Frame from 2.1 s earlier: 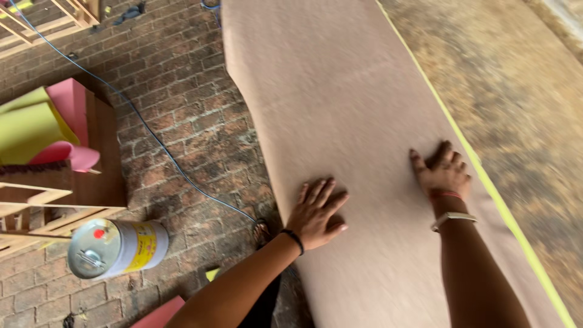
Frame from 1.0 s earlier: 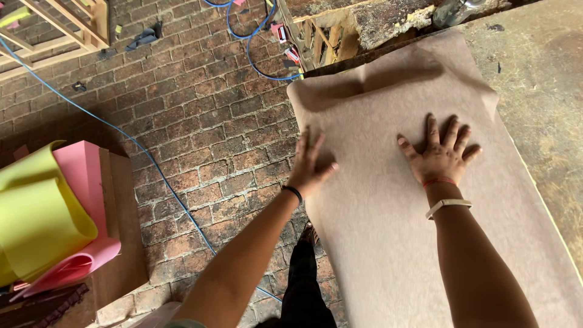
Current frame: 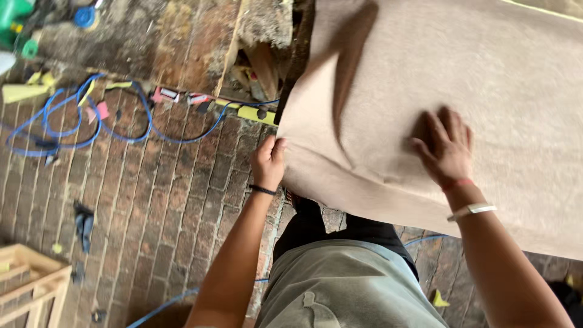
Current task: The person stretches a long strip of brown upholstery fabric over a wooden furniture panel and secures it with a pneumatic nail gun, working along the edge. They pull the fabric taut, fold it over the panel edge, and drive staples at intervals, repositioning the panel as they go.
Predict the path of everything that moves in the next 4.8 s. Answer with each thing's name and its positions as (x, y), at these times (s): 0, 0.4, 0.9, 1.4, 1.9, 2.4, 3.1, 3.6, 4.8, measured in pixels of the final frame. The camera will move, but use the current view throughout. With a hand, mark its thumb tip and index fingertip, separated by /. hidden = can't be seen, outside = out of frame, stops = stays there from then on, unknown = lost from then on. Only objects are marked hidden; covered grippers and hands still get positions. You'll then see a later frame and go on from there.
long brown upholstery fabric: (437, 114) (473, 117) (498, 125) (504, 121) (483, 157) (461, 156) (427, 141) (445, 168) (439, 161)
left hand: (283, 139)/(282, 141) (284, 139)/(280, 144) (295, 77)/(284, 82) (274, 89)/(276, 94) (317, 25)/(321, 38) outside/(345, 5) outside (345, 20)/(326, 20) (349, 199)/(385, 192)
right hand: (415, 142)/(431, 112) (424, 171)/(456, 152) (392, 96)/(414, 63) (419, 74)/(430, 50) (407, 203)/(431, 210) (336, 212)/(334, 198) (327, 238)/(327, 236) (329, 236)/(329, 235) (291, 253)/(292, 251)

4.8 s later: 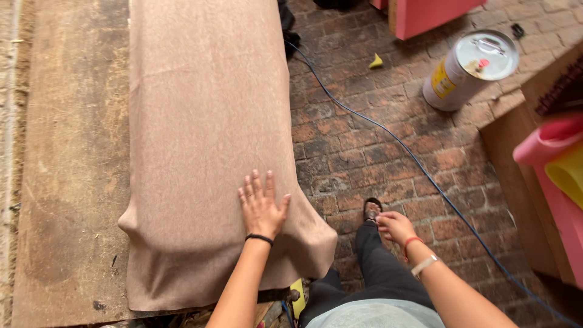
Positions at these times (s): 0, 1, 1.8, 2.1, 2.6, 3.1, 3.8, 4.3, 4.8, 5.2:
long brown upholstery fabric: (214, 155) outside outside outside outside outside stops
left hand: (288, 195)/(267, 170) (246, 72)/(221, 62) outside outside (230, 44)/(211, 57) (366, 161)/(367, 173) (507, 301)/(510, 312) outside outside outside
right hand: (374, 215)/(373, 215) (317, 74)/(315, 74) outside outside (225, 23)/(202, 21) (278, 124)/(269, 133) outside outside outside outside

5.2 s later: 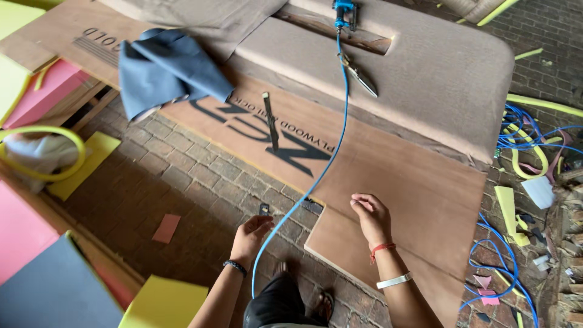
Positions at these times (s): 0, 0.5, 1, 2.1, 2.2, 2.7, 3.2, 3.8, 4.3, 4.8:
blue pneumatic staple gun: (344, 11) (344, 11) (327, 9) (312, 106) (310, 116) (299, 129) (148, 266) hidden hidden hidden
large metal scissors: (359, 77) (359, 77) (359, 77) (355, 128) (355, 135) (384, 175) (267, 212) outside hidden outside
blue air hose: (323, 173) (355, 133) (290, 114) (310, 179) (316, 189) (335, 216) (263, 283) outside hidden outside
left hand: (269, 223)/(272, 219) (308, 128)/(311, 128) (314, 84)/(305, 81) (297, 146)/(294, 137) (301, 141)/(295, 133) (302, 138)/(299, 139) (176, 278)/(160, 273) outside outside outside
right hand: (353, 201)/(354, 196) (344, 137)/(357, 136) (288, 140)/(282, 139) (350, 138)/(354, 140) (349, 144)/(354, 146) (373, 180)/(379, 180) (257, 220)/(265, 215) outside unknown

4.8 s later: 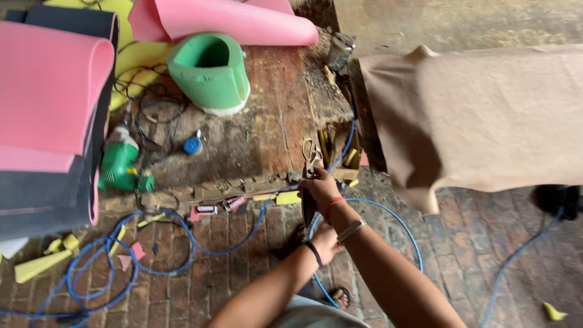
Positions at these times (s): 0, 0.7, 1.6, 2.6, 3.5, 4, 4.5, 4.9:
long brown upholstery fabric: (483, 118) (483, 118) (483, 118) (483, 118) outside outside outside outside
blue pneumatic staple gun: (380, 229) (399, 227) outside outside outside outside outside outside
blue air hose: (392, 214) (358, 281) outside outside outside outside hidden hidden
left hand: (346, 222)/(348, 221) (395, 233)/(400, 226) outside outside outside outside outside outside
right hand: (299, 180)/(303, 169) (434, 217)/(438, 213) outside outside outside outside outside outside

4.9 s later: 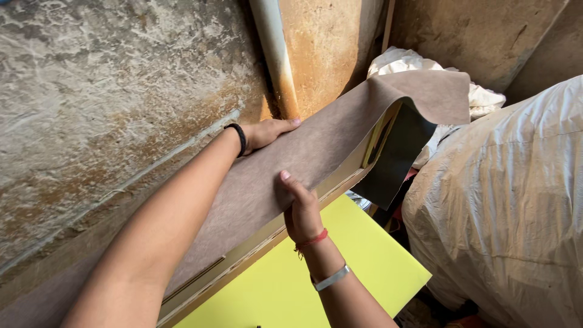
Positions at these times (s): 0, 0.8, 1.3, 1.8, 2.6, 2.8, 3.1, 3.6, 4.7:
long brown upholstery fabric: (264, 187) (328, 132) (331, 119) (253, 147) (229, 163) (270, 148) (166, 210) (109, 299) (141, 235)
wooden furniture panel: (264, 239) (268, 211) (274, 202) (271, 208) (259, 214) (233, 226) (171, 271) outside (107, 321)
blue pneumatic staple gun: outside outside outside outside (343, 172) (328, 213) (298, 283) outside (313, 286)
blue air hose: hidden hidden hidden hidden (340, 296) (365, 322) outside outside outside
left hand: (297, 125)/(299, 143) (314, 151)/(341, 126) (306, 147)/(335, 120) (306, 148)/(335, 119) (297, 159)/(337, 116) (255, 190)/(254, 132) (80, 262)/(79, 230) (121, 241)/(148, 235) (126, 274)/(130, 216)
right hand: (295, 172)/(291, 162) (362, 124)/(354, 129) (311, 197)/(314, 206) outside (330, 180)/(330, 171) (319, 224)/(324, 220) (263, 299)/(266, 271) (156, 276)/(148, 264) (299, 314)/(321, 276)

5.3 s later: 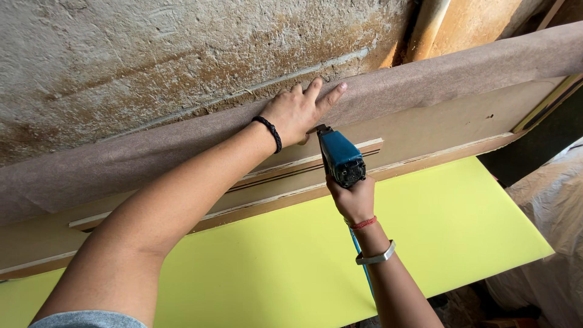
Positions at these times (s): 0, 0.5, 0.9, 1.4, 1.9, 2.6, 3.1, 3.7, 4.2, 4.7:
long brown upholstery fabric: (351, 100) (181, 145) (115, 191) (131, 193) (157, 154) (131, 150) (88, 158) (18, 209) outside (54, 197)
wooden furniture panel: (282, 173) (216, 192) (126, 231) (126, 225) (185, 206) (137, 203) (146, 199) (23, 244) outside (55, 242)
blue pneumatic staple gun: (341, 159) (333, 237) (328, 250) (328, 250) (328, 250) (110, 219) (192, 253) (36, 296) stops
blue air hose: (363, 264) (243, 297) outside outside stops
left hand: (303, 137)/(343, 83) (113, 129)/(111, 133) (136, 152)/(152, 156) (134, 180)/(163, 149) (122, 188)/(119, 138) (135, 169)/(132, 119) outside/(11, 152) outside/(38, 185) outside outside
right hand: (331, 178)/(336, 182) (291, 236)/(299, 214) (138, 195)/(134, 190) (170, 186)/(164, 193) (297, 226)/(312, 221) (163, 228)/(166, 207) (205, 262)/(219, 238) outside outside (56, 222)/(56, 231)

